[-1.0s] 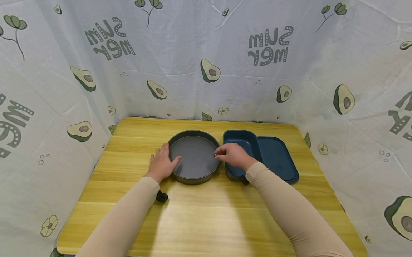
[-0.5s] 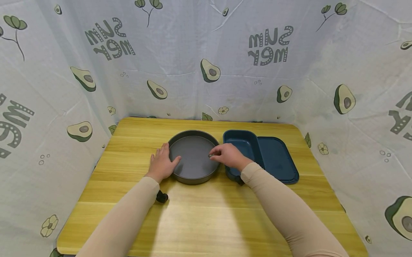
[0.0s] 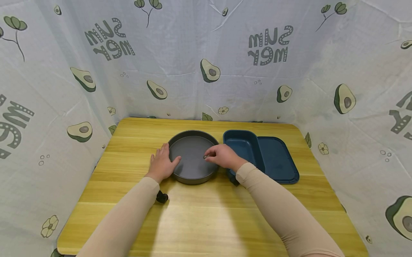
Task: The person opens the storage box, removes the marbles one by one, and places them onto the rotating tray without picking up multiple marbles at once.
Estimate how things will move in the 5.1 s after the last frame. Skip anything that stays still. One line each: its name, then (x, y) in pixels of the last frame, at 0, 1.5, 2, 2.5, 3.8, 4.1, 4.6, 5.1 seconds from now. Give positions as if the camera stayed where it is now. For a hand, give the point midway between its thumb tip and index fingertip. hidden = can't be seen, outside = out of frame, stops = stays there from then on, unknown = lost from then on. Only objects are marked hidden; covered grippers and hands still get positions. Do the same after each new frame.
small glass marble: (205, 157) (191, 171) (191, 171) hidden hidden hidden hidden hidden
right hand: (212, 160) (210, 161) (218, 160) (233, 162) (249, 176) (246, 176) (242, 176) (241, 176)

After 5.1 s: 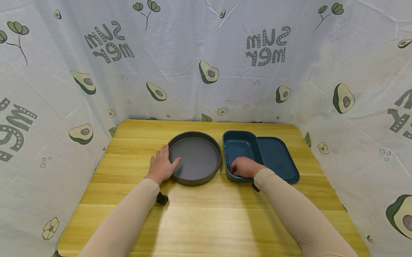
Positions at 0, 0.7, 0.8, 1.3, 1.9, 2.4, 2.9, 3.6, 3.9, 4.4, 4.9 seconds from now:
small glass marble: hidden hidden (232, 171) (232, 170) (233, 166) (231, 162) (230, 159) (225, 156) (222, 156) (219, 156) (216, 156)
right hand: (240, 176) (240, 176) (240, 176) (240, 174) (240, 169) (239, 164) (238, 161) (232, 159) (229, 158) (226, 158) (224, 158)

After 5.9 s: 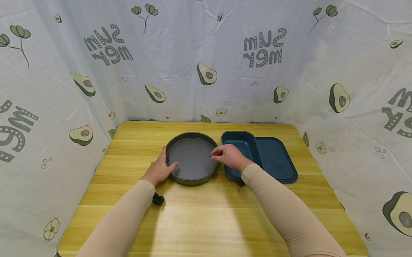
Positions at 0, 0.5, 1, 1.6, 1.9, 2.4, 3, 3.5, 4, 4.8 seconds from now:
small glass marble: (210, 156) (206, 157) (204, 158) (201, 158) (195, 169) (195, 169) hidden hidden hidden hidden
right hand: (218, 159) (213, 159) (211, 160) (209, 161) (209, 161) (219, 160) (239, 170) (241, 175) (241, 177) (238, 177)

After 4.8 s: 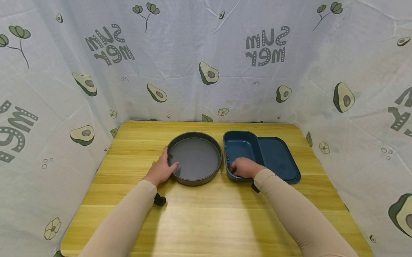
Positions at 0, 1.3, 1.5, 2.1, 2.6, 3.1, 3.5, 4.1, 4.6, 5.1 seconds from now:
small glass marble: hidden (232, 170) (232, 167) (229, 161) (224, 158) (220, 156) (217, 155) (211, 156) (205, 157) (200, 158)
right hand: (240, 177) (239, 172) (239, 170) (238, 164) (233, 161) (228, 159) (225, 157) (219, 158) (213, 158) (209, 160)

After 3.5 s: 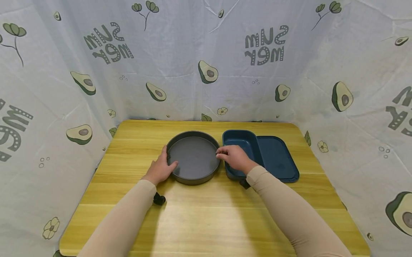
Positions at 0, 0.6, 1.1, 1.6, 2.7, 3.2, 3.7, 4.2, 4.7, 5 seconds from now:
small glass marble: (216, 153) (210, 154) (204, 155) (200, 156) (197, 159) (197, 159) (184, 172) (184, 172) (184, 172) hidden
right hand: (224, 156) (218, 157) (212, 157) (208, 159) (205, 161) (205, 161) (206, 160) (224, 157) (239, 164) (241, 170)

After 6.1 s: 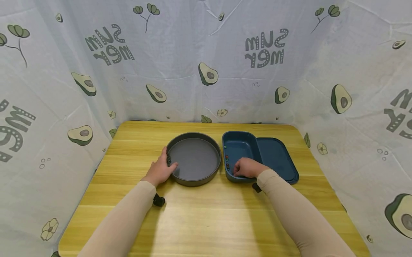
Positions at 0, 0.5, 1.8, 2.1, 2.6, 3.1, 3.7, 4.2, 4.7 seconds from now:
right hand: (242, 178) (240, 178) (238, 177) (238, 177) (238, 177) (238, 175) (238, 173) (238, 170) (238, 166)

